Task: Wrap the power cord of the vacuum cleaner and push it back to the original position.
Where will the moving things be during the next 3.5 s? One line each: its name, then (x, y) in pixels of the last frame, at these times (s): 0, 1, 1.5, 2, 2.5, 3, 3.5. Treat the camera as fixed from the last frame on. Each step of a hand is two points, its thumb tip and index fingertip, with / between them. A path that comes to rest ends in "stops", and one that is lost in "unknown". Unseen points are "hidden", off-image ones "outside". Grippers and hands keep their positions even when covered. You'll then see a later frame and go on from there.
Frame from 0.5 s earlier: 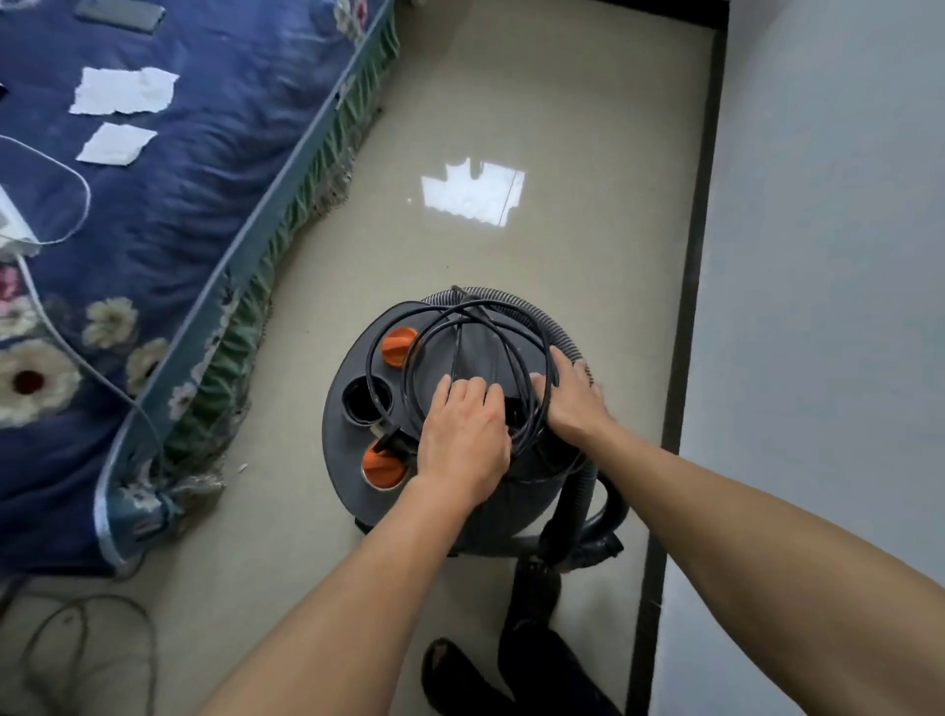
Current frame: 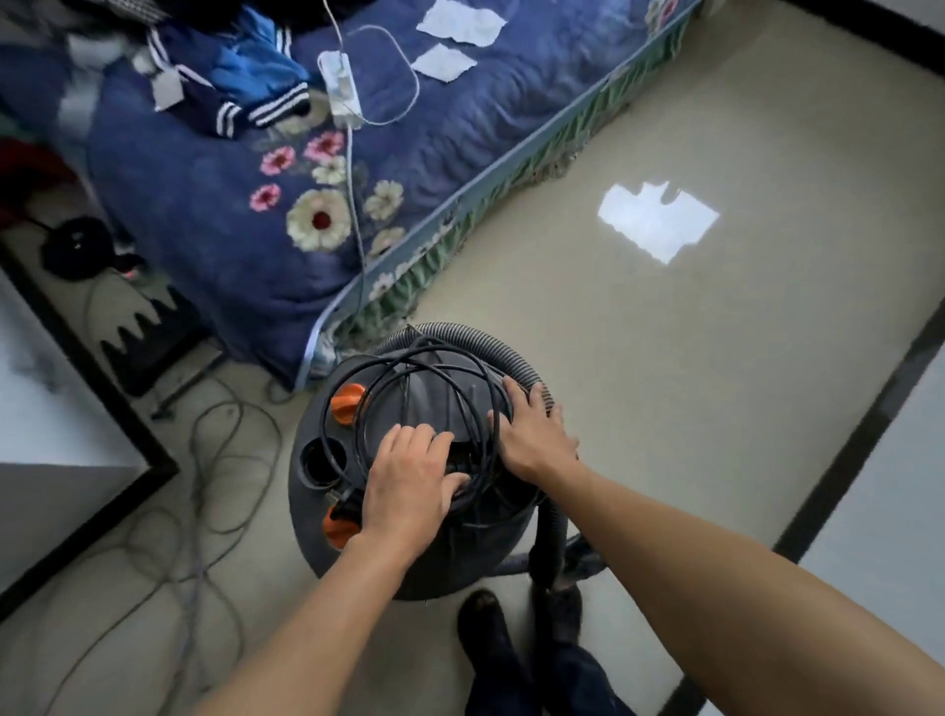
dark grey canister vacuum cleaner: (421, 461) outside outside (11, 474) (0, 428) outside outside
left hand: (464, 488)/(445, 451) (36, 707)/outside outside outside outside outside outside
right hand: (493, 408)/(507, 376) (33, 591)/(79, 539) (136, 586)/(193, 542) (138, 408)/(166, 389) (121, 354)/(148, 345) (119, 353)/(144, 343) (108, 372)/(137, 373)

